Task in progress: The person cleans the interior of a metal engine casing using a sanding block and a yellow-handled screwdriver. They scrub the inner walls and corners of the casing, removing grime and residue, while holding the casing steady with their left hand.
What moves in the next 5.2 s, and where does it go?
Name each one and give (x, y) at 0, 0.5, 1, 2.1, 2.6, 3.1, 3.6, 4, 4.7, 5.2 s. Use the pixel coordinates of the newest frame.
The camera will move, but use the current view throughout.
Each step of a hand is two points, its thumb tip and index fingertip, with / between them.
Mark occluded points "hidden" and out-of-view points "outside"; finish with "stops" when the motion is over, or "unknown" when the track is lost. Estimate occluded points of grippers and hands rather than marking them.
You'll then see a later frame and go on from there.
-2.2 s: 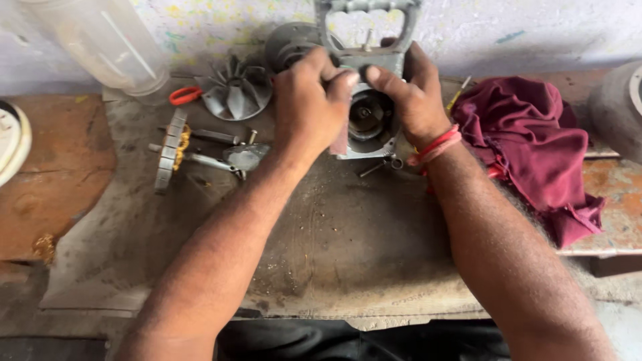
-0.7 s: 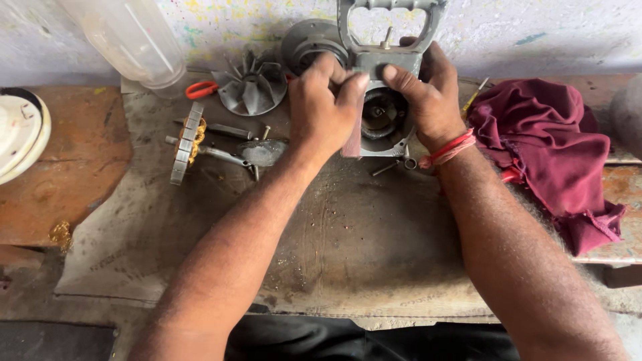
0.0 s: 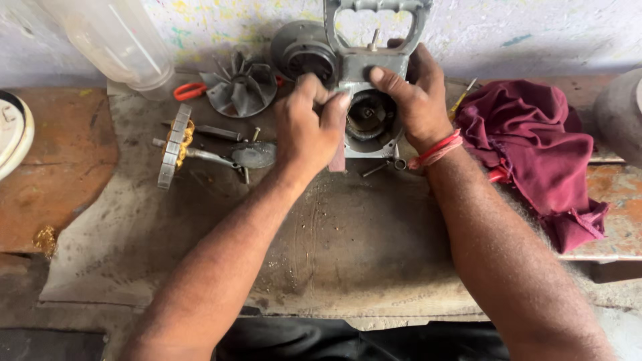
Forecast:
reddish sandpaper strip: (339, 154) (342, 161) (337, 142) (332, 164) (329, 167) (327, 168) (327, 166) (326, 172) (338, 130) (297, 214)
left hand: (344, 88)/(330, 102) (352, 98)/(332, 110) (351, 85)/(328, 98) (345, 108)/(324, 119) (342, 115)/(323, 124) (338, 115)/(321, 127) (339, 111)/(321, 120) (337, 115)/(318, 126) (345, 76)/(326, 86) (323, 168)/(308, 169)
right hand: (379, 75)/(390, 47) (378, 76)/(389, 47) (379, 76)/(389, 47) (379, 77)/(390, 45) (380, 77)/(391, 48) (377, 77)/(389, 48) (377, 78)/(388, 47) (376, 77)/(389, 48) (376, 78)/(387, 48) (385, 79)/(413, 50)

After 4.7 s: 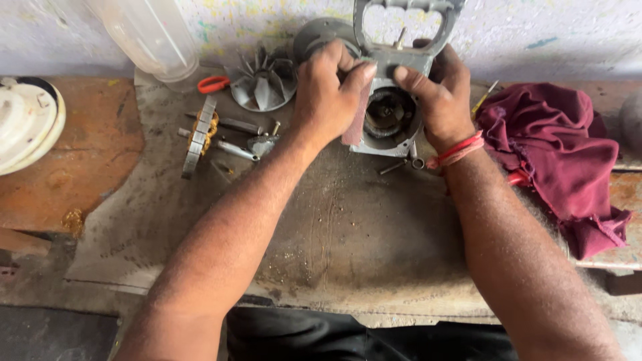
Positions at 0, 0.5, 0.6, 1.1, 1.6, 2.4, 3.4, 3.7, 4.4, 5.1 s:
grey metal engine casing with handle: (393, 84) (393, 82) (399, 79) (400, 73) (389, 83) (391, 77) stops
reddish sandpaper strip: (357, 122) (311, 203) (313, 195) (323, 156) stops
yellow-handled screwdriver: (480, 101) (480, 101) (480, 101) (476, 111) (462, 105) (428, 127) (434, 127) (555, 85) (425, 63) (410, 100)
left hand: (370, 68)/(350, 77) (342, 159)/(327, 159) (335, 162)/(322, 153) (397, 49)/(375, 24) (381, 62)/(381, 49) (384, 57)/(386, 43) (385, 60)/(381, 43) (381, 56)/(377, 40) stops
right hand: (401, 72)/(414, 43) (410, 73)/(439, 46) (473, 48)/(486, 45) (495, 107)/(478, 94) (455, 103)/(476, 85) (408, 101)/(413, 90) (414, 102)/(421, 97) (512, 109)/(502, 107) (385, 72)/(393, 59) (373, 90)/(385, 83)

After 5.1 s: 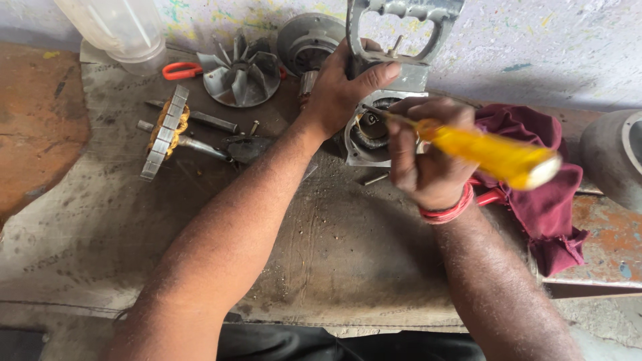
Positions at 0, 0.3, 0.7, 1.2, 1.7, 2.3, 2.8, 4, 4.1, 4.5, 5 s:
grey metal engine casing with handle: (387, 92) (389, 92) (386, 88) (379, 93) (387, 89) (386, 93) (388, 91) (392, 114) (401, 116) (396, 98) (386, 93)
yellow-handled screwdriver: (464, 143) (448, 171) (424, 172) (420, 176) (462, 181) (438, 229) (462, 199) (354, 263) (358, 273) (402, 247) (406, 218)
left hand: (392, 72)/(381, 51) (388, 70)/(381, 46) (386, 72)/(378, 49) (380, 71)/(375, 44) (393, 74)/(379, 49) (389, 74)/(374, 50) (391, 74)/(375, 48) (387, 120)/(396, 70) (399, 120)/(405, 69) (397, 92)/(381, 51) (386, 83)/(373, 48)
right hand: (395, 116)/(415, 111) (391, 122)/(397, 121) (377, 123)/(386, 120) (367, 124)/(381, 126) (387, 163)/(399, 161) (391, 189)/(399, 186) (411, 170)/(414, 173) (343, 220)/(346, 207) (346, 220)/(349, 209) (366, 192)/(372, 190) (374, 182)/(379, 175)

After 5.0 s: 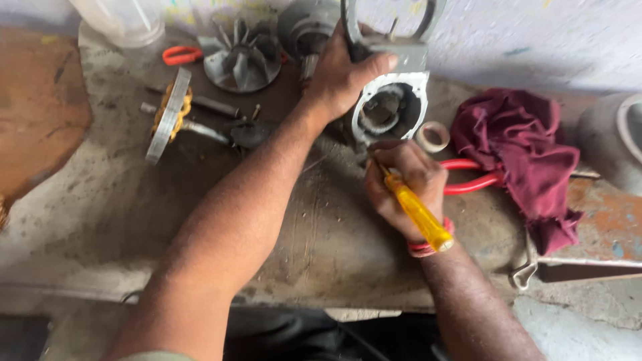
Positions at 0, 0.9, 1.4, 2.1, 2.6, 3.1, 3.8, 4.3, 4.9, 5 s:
yellow-handled screwdriver: (408, 201) (471, 212) (471, 198) (460, 181) (512, 210) (460, 213) (438, 213) (488, 226) (473, 227) (442, 221)
left hand: (389, 67)/(377, 32) (385, 62)/(373, 29) (385, 65)/(373, 34) (385, 66)/(375, 37) (387, 67)/(373, 36) (391, 73)/(381, 48) (390, 81)/(387, 50) (387, 75)/(383, 37) stops
right hand: (377, 165)/(382, 159) (430, 161)/(436, 164) (427, 155)/(429, 153) (419, 154)/(424, 148) (477, 156)/(474, 153) (439, 162)/(448, 157) (431, 163)/(437, 157) (455, 189)/(439, 157) (424, 172)/(426, 164) (411, 168)/(417, 158)

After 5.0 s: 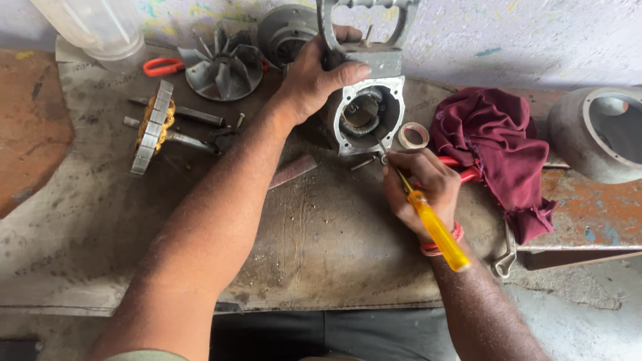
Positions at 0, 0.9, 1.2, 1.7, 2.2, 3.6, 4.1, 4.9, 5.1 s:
reddish sandpaper strip: (293, 170) (293, 170) (293, 170) (293, 170) (293, 170) (293, 170) (299, 168) (448, 135) (441, 83)
yellow-handled screwdriver: (426, 216) (417, 195) (436, 184) (399, 203) (454, 186) (410, 158) (403, 168) stops
left hand: (364, 74)/(359, 37) (361, 75)/(358, 40) (361, 71)/(356, 36) (363, 74)/(358, 38) (362, 72)/(357, 35) (311, 83)/(297, 77) (284, 181)/(284, 159) (373, 139)/(358, 94) (366, 57)/(325, 10)
right hand: (393, 166)/(399, 156) (376, 149)/(378, 150) (376, 143)/(377, 150) (375, 154)/(377, 154) (378, 153)/(374, 155) (453, 143)/(459, 128) (460, 147)/(464, 140) (448, 139)/(456, 139) (448, 83)/(453, 77)

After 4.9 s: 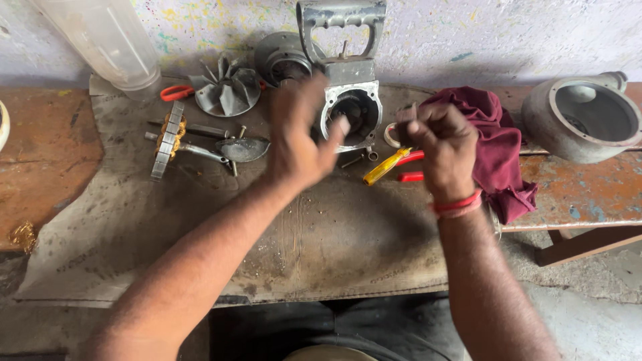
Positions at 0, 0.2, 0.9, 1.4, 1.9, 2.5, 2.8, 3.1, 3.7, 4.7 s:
reddish sandpaper strip: (407, 118) (400, 78) (374, 81) (364, 80) (361, 80) (366, 109) (361, 75) (363, 81) (358, 76) (365, 112)
left hand: (345, 123)/(326, 87) (337, 63)/(307, 33) (326, 49)/(336, 55) (324, 50)/(334, 58) (326, 49)/(336, 55) (326, 52)/(331, 62) (327, 51)/(335, 59) (326, 52)/(335, 59) (325, 50)/(336, 56) (322, 50)/(329, 57)
right hand: (410, 123)/(415, 122) (408, 79)/(410, 74) (372, 86)/(384, 92) (371, 84)/(388, 91) (369, 85)/(380, 94) (373, 102)/(382, 109) (370, 81)/(382, 89) (368, 83)/(383, 92) (368, 80)/(381, 86) (370, 108)/(383, 112)

